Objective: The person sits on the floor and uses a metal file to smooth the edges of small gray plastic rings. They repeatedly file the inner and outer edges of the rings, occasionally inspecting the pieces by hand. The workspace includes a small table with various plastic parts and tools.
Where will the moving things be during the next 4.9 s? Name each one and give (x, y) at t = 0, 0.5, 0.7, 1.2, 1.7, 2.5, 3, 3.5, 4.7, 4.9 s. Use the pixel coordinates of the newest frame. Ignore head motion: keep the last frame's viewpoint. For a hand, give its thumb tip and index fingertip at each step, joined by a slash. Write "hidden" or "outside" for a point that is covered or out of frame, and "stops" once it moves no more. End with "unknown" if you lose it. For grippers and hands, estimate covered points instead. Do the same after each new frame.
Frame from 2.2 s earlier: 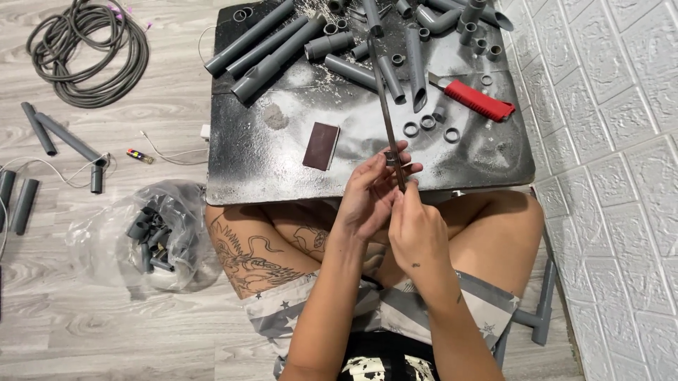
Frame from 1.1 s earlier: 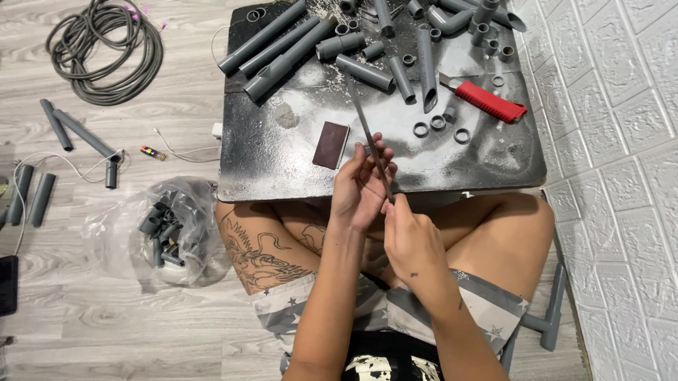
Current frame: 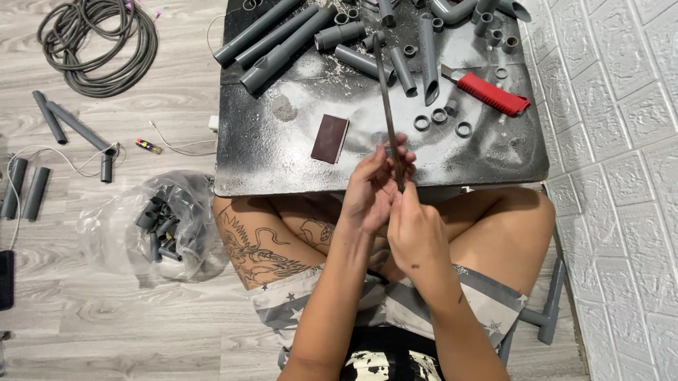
long metal file: (387, 111) (387, 100) (383, 106) (387, 116) (387, 138) (388, 143) (390, 140) (383, 138) (373, 138) (376, 141)
small gray plastic ring: (389, 151) (390, 153) (388, 150) (391, 159) (384, 177) (390, 197) (385, 190) (379, 191) (375, 197) (374, 198)
left hand: (384, 145)/(405, 137) (383, 148)/(405, 138) (380, 145)/(402, 135) (386, 150)/(393, 147) (391, 179)/(384, 165) (394, 197)/(391, 189) (390, 191)/(389, 184) (381, 192)/(380, 186) (368, 201)/(374, 196) (365, 203)/(370, 197)
right hand: (399, 197)/(399, 191) (399, 189)/(404, 178) (396, 197)/(400, 186) (405, 192)/(399, 194) (399, 209)/(384, 223) (404, 217)/(388, 229) (402, 220)/(387, 231) (398, 219)/(382, 233) (389, 236)/(380, 233) (392, 245)/(388, 247)

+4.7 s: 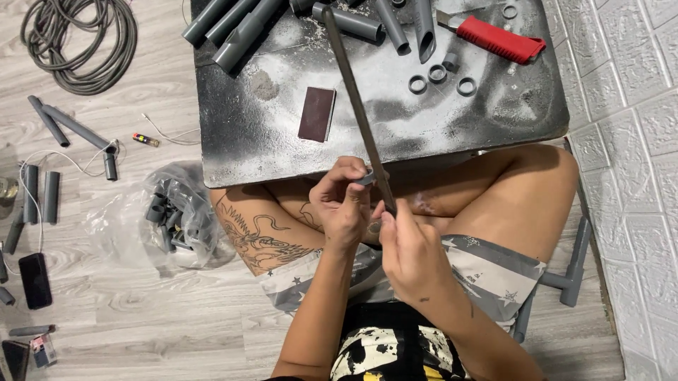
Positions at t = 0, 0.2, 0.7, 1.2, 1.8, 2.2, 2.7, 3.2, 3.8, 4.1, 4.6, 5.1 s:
long metal file: (359, 111) (363, 115) (346, 127) (356, 121) (349, 129) (343, 143) (346, 141) (350, 132) (348, 133) (350, 129) (353, 122) (352, 120)
small gray plastic ring: (366, 179) (364, 181) (356, 181) (362, 182) (353, 174) (339, 165) (342, 163) (350, 167) (348, 165) (352, 170) stops
left hand: (357, 185)/(365, 177) (354, 187)/(360, 179) (348, 186)/(353, 180) (354, 187)/(362, 179) (348, 178)/(355, 173) (336, 166)/(340, 160) (340, 165)/(346, 159) (351, 167)/(355, 161) (344, 167)/(348, 161) (350, 170)/(354, 166) stops
right hand: (385, 219)/(376, 216) (389, 228)/(386, 230) (380, 235)/(369, 230) (382, 232)/(380, 232) (383, 226)/(372, 229) (386, 227)/(370, 239) (387, 223)/(369, 236) (385, 219)/(371, 232) (383, 218)/(369, 230) (384, 216)/(371, 230) (385, 214)/(369, 228) (378, 212)/(363, 226)

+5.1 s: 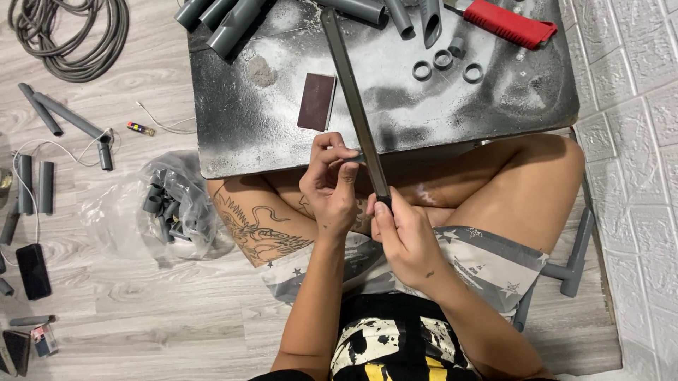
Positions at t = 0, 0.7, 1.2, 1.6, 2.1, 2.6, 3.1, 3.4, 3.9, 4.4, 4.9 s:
long metal file: (356, 106) (357, 107) (351, 106) (344, 111) (347, 113) (344, 106) (344, 107) (345, 110) (350, 101) (382, 87) (346, 118)
small gray plastic ring: (357, 158) (354, 154) (350, 155) (355, 163) (359, 148) (353, 148) (355, 150) (354, 147) (362, 147) (378, 152) (349, 142)
left hand: (352, 158)/(356, 153) (351, 154)/(355, 146) (348, 157)/(352, 151) (347, 164)/(347, 163) (348, 155)/(362, 129) (345, 151)/(363, 134) (349, 149)/(365, 136) (347, 147)/(363, 133) (354, 148)/(370, 135) (368, 149)/(385, 137) (337, 142)/(357, 129)
right hand: (382, 202)/(366, 216) (382, 200)/(366, 215) (378, 201)/(362, 214) (378, 210)/(368, 216) (381, 204)/(385, 193) (373, 204)/(377, 193) (374, 200)/(377, 192) (373, 199)/(376, 192) (376, 194)/(377, 185) (394, 178)/(396, 172) (378, 205)/(379, 199)

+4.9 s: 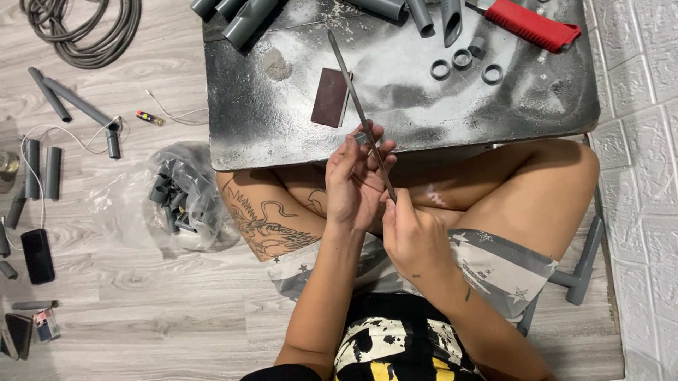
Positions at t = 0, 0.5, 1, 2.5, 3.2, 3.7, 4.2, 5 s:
long metal file: (360, 114) (349, 129) (346, 144) (372, 106) (409, 71) (468, 88) (445, 126) (427, 114)
small gray plastic ring: (361, 139) (346, 134) (333, 130) (375, 142) (404, 151) (408, 145) (417, 134) (397, 120)
left hand: (350, 138)/(370, 126) (334, 134)/(352, 121) (321, 131)/(337, 117) (371, 143)/(386, 124) (425, 175)/(425, 129) (409, 164)/(418, 128) (395, 131)/(422, 108) (389, 122)/(383, 111)
right hand: (388, 203)/(390, 197) (383, 213)/(380, 214) (380, 222)/(379, 225) (399, 197)/(390, 202) (413, 185)/(408, 169) (435, 174)/(438, 164) (421, 124)/(423, 119) (403, 121)/(400, 107)

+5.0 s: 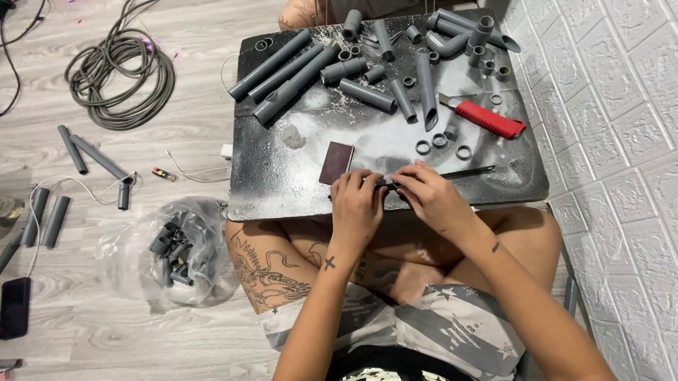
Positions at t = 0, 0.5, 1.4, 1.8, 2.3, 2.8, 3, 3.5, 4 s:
left hand: (384, 188)/(380, 179) (382, 188)/(381, 190) (382, 190)/(383, 192) stops

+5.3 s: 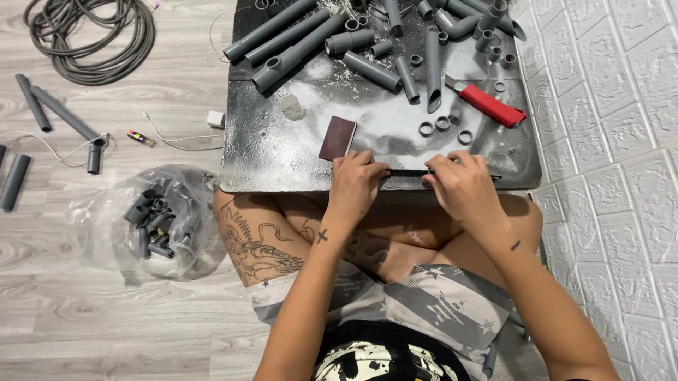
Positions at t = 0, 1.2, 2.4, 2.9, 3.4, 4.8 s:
long metal file: (418, 174) (421, 175) (409, 167) (398, 158) hidden (413, 141)
small gray plastic ring: (430, 173) (410, 173) (413, 167) (417, 156) hidden (428, 158)
left hand: (388, 171)/(386, 173) (386, 171)/(388, 173) (390, 168)/(390, 165) (345, 154)/(362, 119) (293, 159)/(286, 105) (438, 170)/(424, 152)
right hand: (430, 176)/(430, 165) (406, 177)/(408, 166) (458, 130)/(462, 128) (467, 158)/(459, 110) (488, 133)/(454, 85) (423, 217)/(417, 232)

